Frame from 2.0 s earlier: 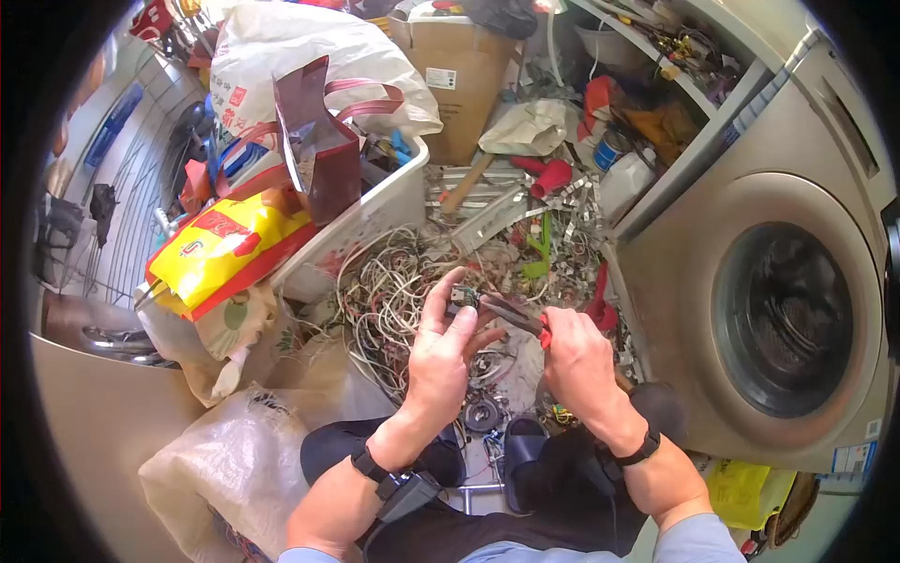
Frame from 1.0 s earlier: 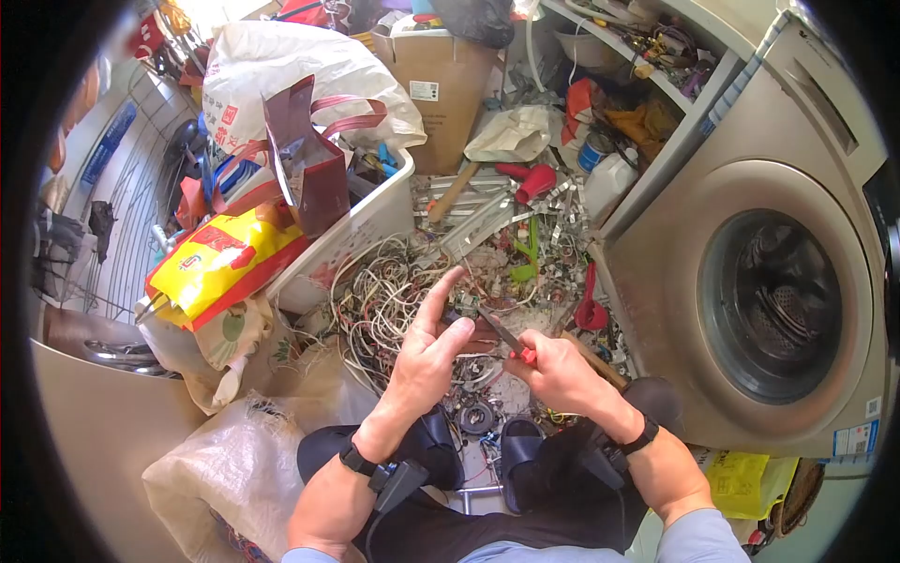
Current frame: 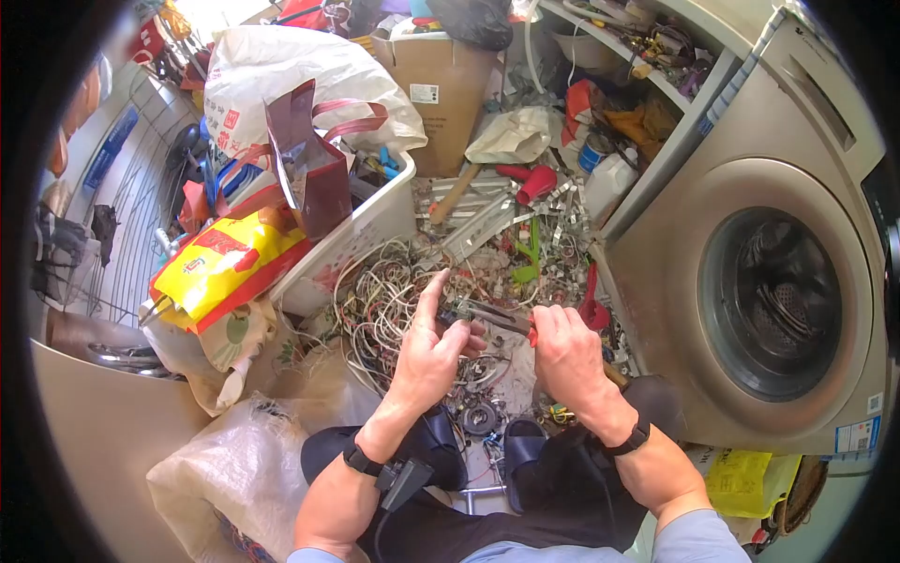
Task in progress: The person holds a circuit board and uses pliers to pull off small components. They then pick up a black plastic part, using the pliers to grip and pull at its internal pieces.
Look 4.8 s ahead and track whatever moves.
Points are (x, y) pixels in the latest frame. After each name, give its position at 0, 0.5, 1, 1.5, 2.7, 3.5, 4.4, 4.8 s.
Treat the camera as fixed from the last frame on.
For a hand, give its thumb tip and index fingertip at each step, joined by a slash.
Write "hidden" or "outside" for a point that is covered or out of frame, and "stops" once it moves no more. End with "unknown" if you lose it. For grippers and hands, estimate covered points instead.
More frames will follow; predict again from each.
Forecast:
red-handled needle-nose pliers: (517, 325) (512, 326) (505, 327) (509, 342) (498, 355) (525, 333) (543, 354) (542, 349)
black plastic part: (450, 317) (454, 318) (438, 308) (438, 313) (428, 327) (454, 318) (477, 339) (478, 337)
small green circuit board: hidden hidden (453, 305) (457, 308) (443, 316) hidden (499, 330) (496, 324)
left hand: (462, 325)/(444, 277) (457, 331)/(437, 274) (434, 294)/(437, 294) (427, 299)/(444, 298) (431, 312)/(432, 311) (478, 323)/(468, 308) (479, 334)/(490, 321) (478, 329)/(493, 322)
right hand: (544, 334)/(543, 327) (536, 334)/(539, 330) (532, 332)/(534, 330) (511, 358)/(525, 353) (493, 389)/(495, 388) (548, 339)/(549, 337) (546, 375)/(558, 374) (542, 373)/(553, 374)

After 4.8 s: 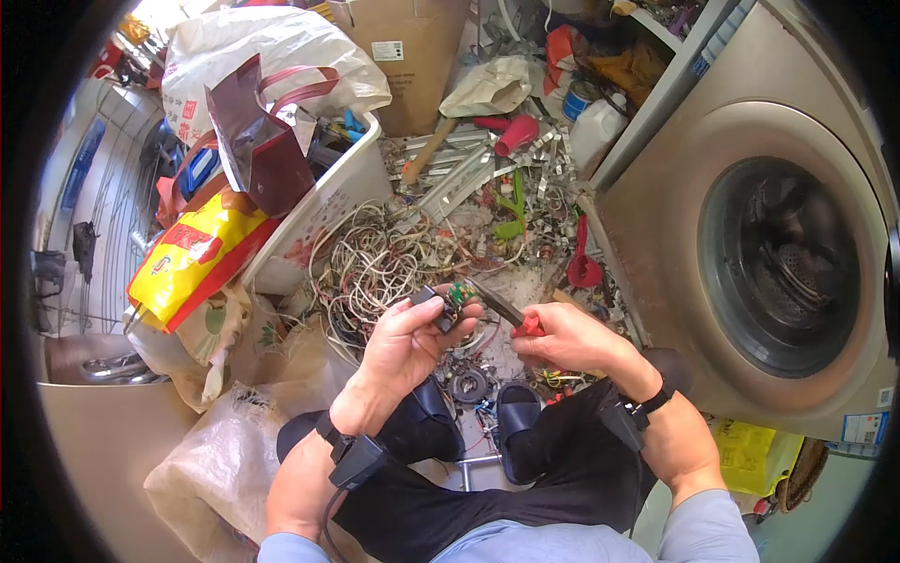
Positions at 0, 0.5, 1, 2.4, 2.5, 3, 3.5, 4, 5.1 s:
red-handled needle-nose pliers: (517, 320) (518, 305) (507, 335) (519, 349) (522, 346) (524, 331) (518, 345) (518, 321) (499, 315)
black plastic part: (440, 310) (432, 302) (442, 334) (450, 334) (452, 333) (441, 339) (438, 334) (429, 321) (428, 337)
small green circuit board: (460, 294) (446, 282) (453, 317) (467, 328) (470, 326) (468, 313) (462, 330) (451, 312) (442, 310)
left hand: (438, 302)/(457, 291) (420, 287)/(443, 280) (427, 317)/(453, 318) (448, 318)/(456, 313) (453, 318)/(460, 312) (452, 312)/(456, 310) (463, 335)/(461, 329) (455, 322)/(452, 315) (448, 316)/(442, 315)
right hand: (518, 347)/(532, 347) (532, 316)/(538, 308) (525, 342)/(528, 333) (524, 365)/(533, 359) (528, 364)/(536, 358) (531, 347)/(537, 338) (527, 359)/(535, 351) (531, 326)/(536, 321) (520, 313)/(519, 296)

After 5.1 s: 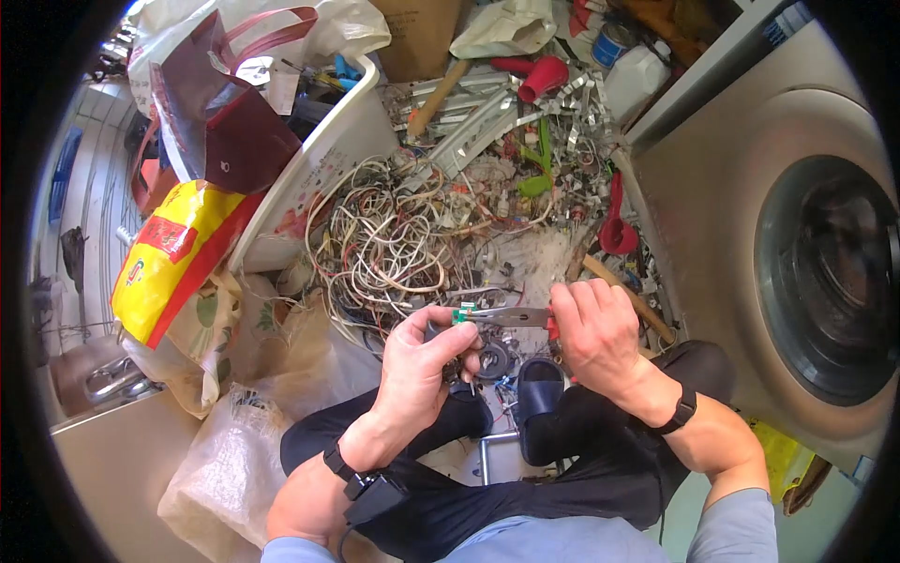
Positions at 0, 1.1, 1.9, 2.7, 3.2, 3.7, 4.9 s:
red-handled needle-nose pliers: (536, 318) (642, 389) (620, 397) (621, 390) (622, 376) (628, 367) (576, 342)
black plastic part: (446, 352) (498, 460) (502, 457) (497, 450) (498, 451) (503, 440) (477, 401)
small green circuit board: (463, 314) (569, 426) (561, 429) (562, 425) (565, 416) (570, 400) (498, 330)
left hand: (471, 326)/(463, 321) (546, 435)/(561, 416) (553, 443)/(555, 429) (544, 433)/(554, 419) (547, 430)/(559, 417) (549, 411)/(561, 398) (486, 345)/(494, 347)
right hand: (562, 315)/(562, 295) (591, 431)/(584, 419) (578, 429)/(572, 428) (588, 427)/(575, 424) (588, 406)/(575, 416) (592, 393)/(582, 401) (600, 363)/(600, 335)

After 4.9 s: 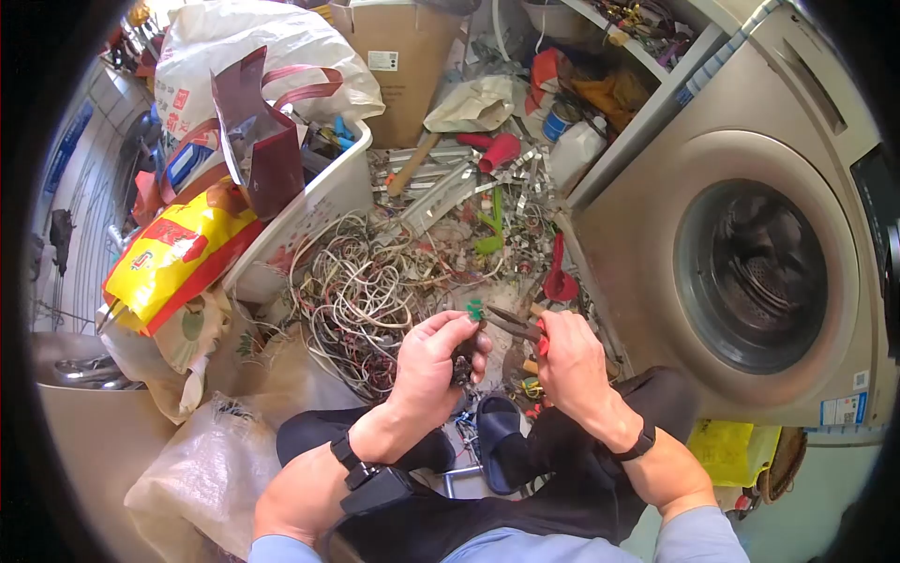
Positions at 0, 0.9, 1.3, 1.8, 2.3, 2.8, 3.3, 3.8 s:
red-handled needle-nose pliers: (529, 332) (516, 356) (510, 363) (518, 370) (514, 359) (515, 363) (519, 354) (514, 353)
black plastic part: (461, 365) (456, 370) (457, 371) hidden hidden hidden (447, 356) (429, 367)
small green circuit board: (475, 310) (473, 319) (473, 310) (467, 328) (452, 306) (471, 315) (468, 319) (459, 334)
left hand: (467, 319)/(473, 323) (468, 324)/(472, 324) (468, 322)/(470, 321) (461, 332)/(472, 322) (444, 310)/(444, 305) (464, 321)/(462, 310) (457, 316)/(459, 325) (448, 321)/(451, 332)
right hand: (548, 348)/(546, 323) (504, 380)/(508, 376) (497, 388)/(497, 398) (511, 398)/(516, 404) (507, 383)/(518, 384) (510, 387)/(522, 384) (530, 365)/(533, 355) (530, 356)/(529, 346)

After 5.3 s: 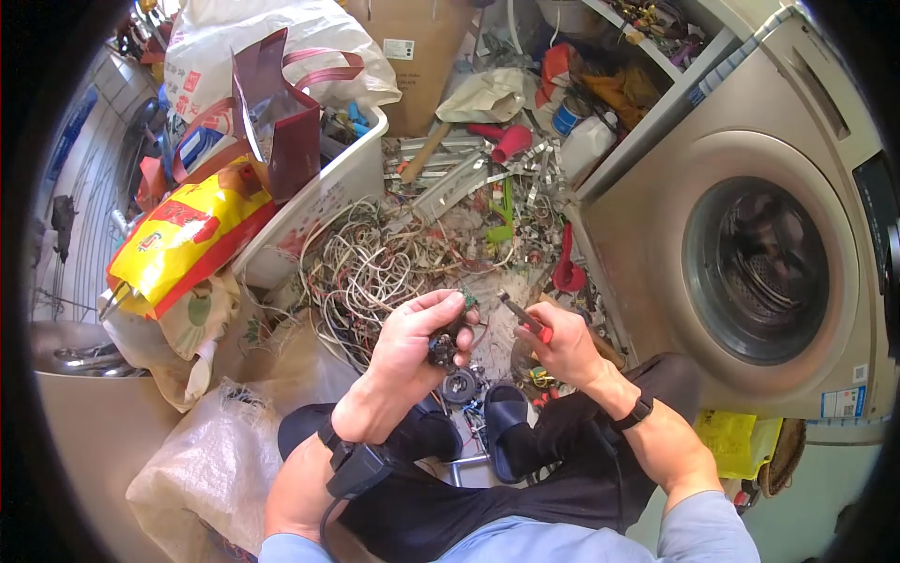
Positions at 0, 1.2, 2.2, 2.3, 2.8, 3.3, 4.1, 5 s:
red-handled needle-nose pliers: (533, 324) (572, 316) (566, 303) (564, 304) (559, 308) (564, 310) (659, 306) hidden
black plastic part: (443, 346) hidden (493, 362) (491, 364) (494, 364) (490, 366) (544, 339) hidden
small green circuit board: (470, 303) (544, 326) (531, 317) (529, 318) (529, 322) (528, 333) hidden hidden
left hand: (456, 293)/(461, 303) (532, 329)/(538, 297) (517, 321)/(519, 319) (516, 320)/(518, 322) (517, 319)/(521, 329) (514, 328)/(515, 337) (569, 308)/(570, 301) (579, 289)/(585, 280)
right hand: (525, 331)/(530, 319) (544, 338)/(552, 340) (543, 321)/(543, 335) (542, 322)/(541, 338) (537, 331)/(534, 341) (544, 327)/(540, 341) (638, 309)/(632, 316) unknown

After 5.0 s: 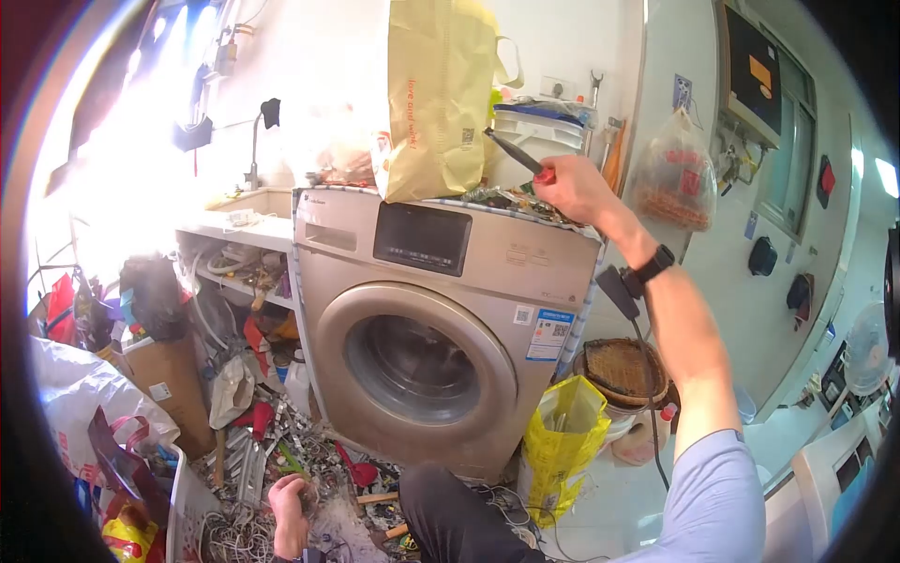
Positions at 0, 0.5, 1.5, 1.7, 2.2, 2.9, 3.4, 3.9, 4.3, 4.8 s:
red-handled needle-nose pliers: (533, 165) (521, 162) (359, 460) (370, 462) (534, 260) (531, 168) (530, 161) (439, 316) (368, 456) (371, 488)
left hand: (302, 483)/(303, 477) (304, 478)/(303, 470) (330, 483)/(326, 468) (336, 481)/(334, 473) (317, 473)/(319, 458) (310, 480)/(311, 471) (320, 488)/(320, 480) (326, 486)/(329, 484) (317, 491)/(325, 488) (322, 498)/(323, 487)
right hand: (541, 181)/(541, 182) (535, 179)/(541, 177) (344, 487)/(338, 478) (350, 483)/(349, 476) (519, 288)/(531, 285) (544, 178)/(553, 181) (543, 171)/(549, 176) (461, 317)/(459, 311) (384, 451)/(376, 447) (373, 493)/(367, 487)

